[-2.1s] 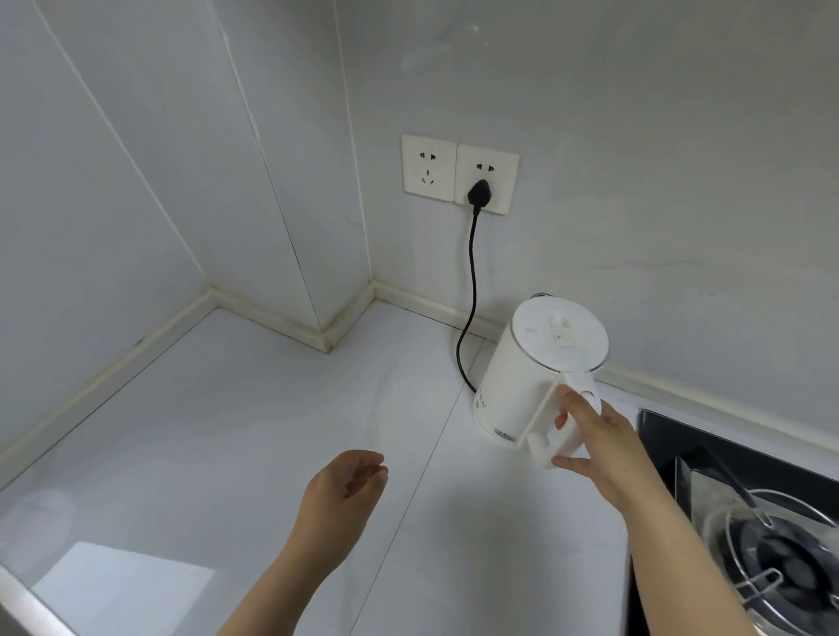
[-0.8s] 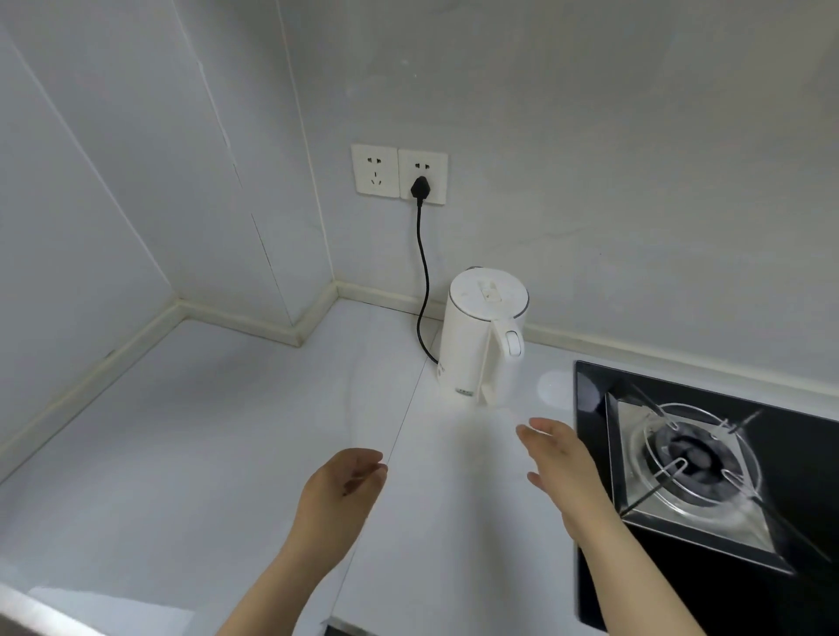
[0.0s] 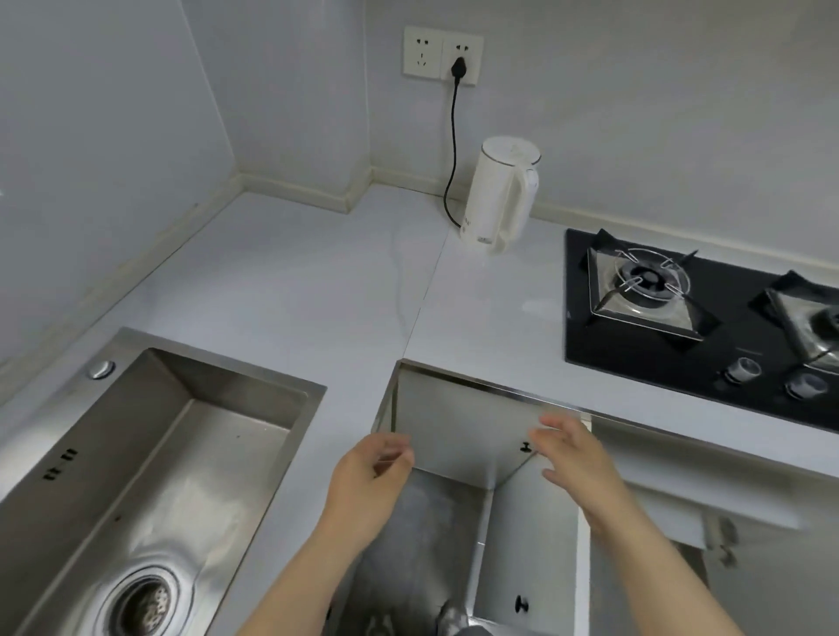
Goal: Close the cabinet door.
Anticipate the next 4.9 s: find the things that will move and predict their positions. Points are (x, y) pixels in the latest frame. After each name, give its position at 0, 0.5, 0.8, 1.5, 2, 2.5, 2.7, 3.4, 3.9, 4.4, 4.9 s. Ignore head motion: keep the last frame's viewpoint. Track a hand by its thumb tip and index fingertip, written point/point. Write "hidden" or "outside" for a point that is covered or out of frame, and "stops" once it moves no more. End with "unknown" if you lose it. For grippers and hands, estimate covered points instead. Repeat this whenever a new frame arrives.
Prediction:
white cabinet door: (535, 538) (535, 538) (535, 538) (557, 523) (556, 522) (618, 526) (650, 525) (679, 481) (688, 461) (720, 467) (720, 467)
white cabinet door: (780, 577) (780, 577) (780, 577) (780, 577) (780, 577) (780, 577) (780, 577) (780, 577) (780, 577) (780, 577) outside
left hand: (408, 450)/(411, 438) outside/(578, 626) outside (621, 590)/(585, 568) (629, 562)/(604, 562) (721, 551)/(693, 570) (752, 520)/(724, 547) (764, 443)/(727, 475) (743, 451)/(751, 459) (788, 470)/(773, 484) outside
right hand: (528, 433)/(532, 419) outside/(747, 619) outside outside (804, 578)/(795, 565) outside outside outside outside outside outside

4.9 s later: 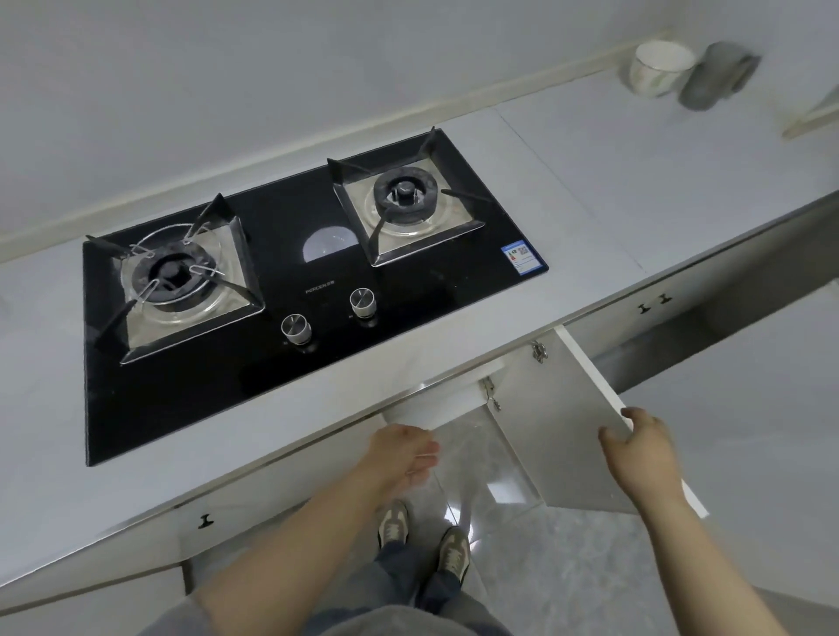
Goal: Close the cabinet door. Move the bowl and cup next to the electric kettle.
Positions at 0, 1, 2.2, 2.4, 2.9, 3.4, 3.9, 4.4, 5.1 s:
white cabinet door: (577, 426) (546, 439) (477, 400) (466, 398) (472, 392) (512, 381) (512, 381) (512, 381) hidden
left hand: (432, 433)/(431, 438) (421, 451)/(422, 455) (324, 434)/(308, 392) (318, 431)/(308, 393) (315, 428)/(308, 393) (396, 419)/(400, 395) (581, 353)/(585, 336) (689, 281)/(692, 268) (672, 139)/(670, 132)
right hand: (608, 433)/(625, 415) (562, 468)/(585, 476) (379, 376)/(398, 414) (377, 380)/(392, 412) (384, 397)/(398, 413) (491, 419)/(514, 421) (716, 372)/(718, 369) outside/(832, 281) (776, 127)/(771, 134)

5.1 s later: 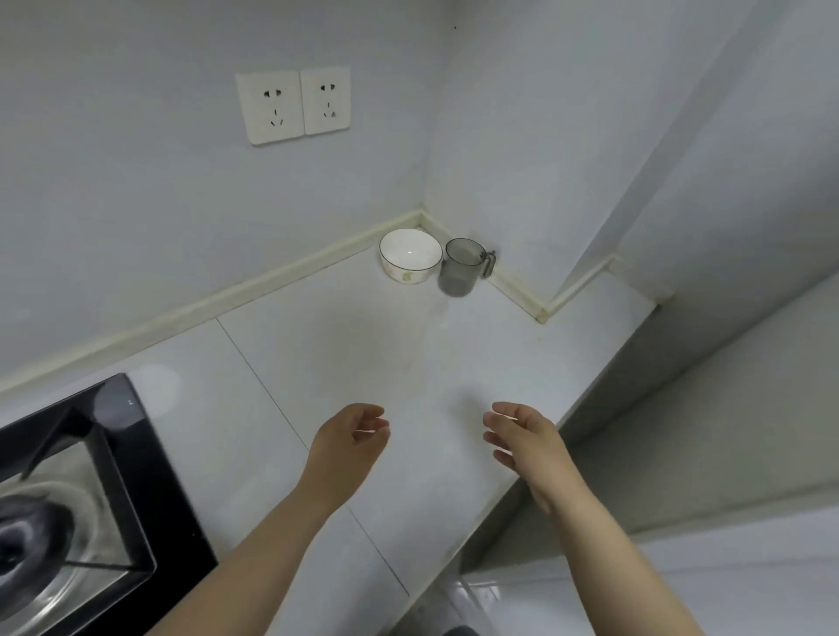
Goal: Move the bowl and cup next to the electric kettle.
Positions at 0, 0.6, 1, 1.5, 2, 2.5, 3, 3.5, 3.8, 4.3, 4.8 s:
white bowl with dark rim: (410, 254) (410, 254) (410, 254) (409, 252) (408, 271) (380, 297) (354, 326) (377, 343) (403, 371) (405, 550) outside
gray translucent cup: (461, 266) (461, 266) (461, 266) (460, 273) (471, 274) (456, 285) (453, 321) (481, 334) (496, 346) (462, 428) (349, 628)
left hand: (382, 427)/(383, 409) (389, 337)/(386, 330) (408, 293)/(396, 299) (412, 264)/(405, 281) (401, 292)/(403, 290) (375, 326)/(379, 326) (340, 363)/(349, 362) (363, 388)/(372, 387) (398, 423)/(404, 423) (414, 623)/(424, 626) outside
right hand: (488, 413)/(491, 405) (482, 303)/(487, 298) (492, 264)/(493, 251) (488, 274)/(483, 270) (487, 286)/(488, 288) (474, 299)/(474, 307) (475, 344)/(473, 353) (506, 364)/(503, 376) (526, 381)/(525, 392) (504, 466)/(503, 476) outside

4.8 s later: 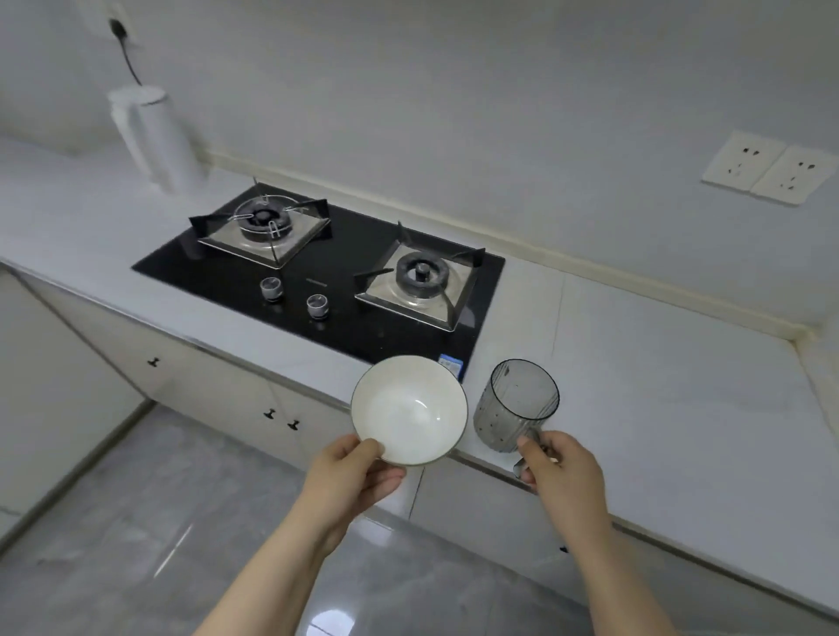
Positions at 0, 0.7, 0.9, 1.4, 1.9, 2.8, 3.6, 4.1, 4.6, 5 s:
white bowl with dark rim: (409, 410) outside outside outside outside outside (110, 156) (149, 162) (162, 158) (168, 161)
gray translucent cup: (516, 404) (109, 451) (59, 421) (45, 291) (43, 241) (55, 181) (189, 148) (208, 144) (218, 143) (222, 145)
left hand: (381, 448)/(389, 449) outside outside outside outside outside (109, 195)/(117, 196) (145, 196)/(153, 199) (159, 192)/(168, 194) (164, 193)/(174, 194)
right hand: (523, 439)/(521, 450) (129, 489)/(130, 504) (81, 454)/(76, 466) (59, 313)/(78, 328) (57, 257)/(62, 270) (65, 199)/(62, 207) (193, 162)/(192, 168) (211, 159)/(211, 165) (221, 158)/(222, 164) (225, 163)/(225, 166)

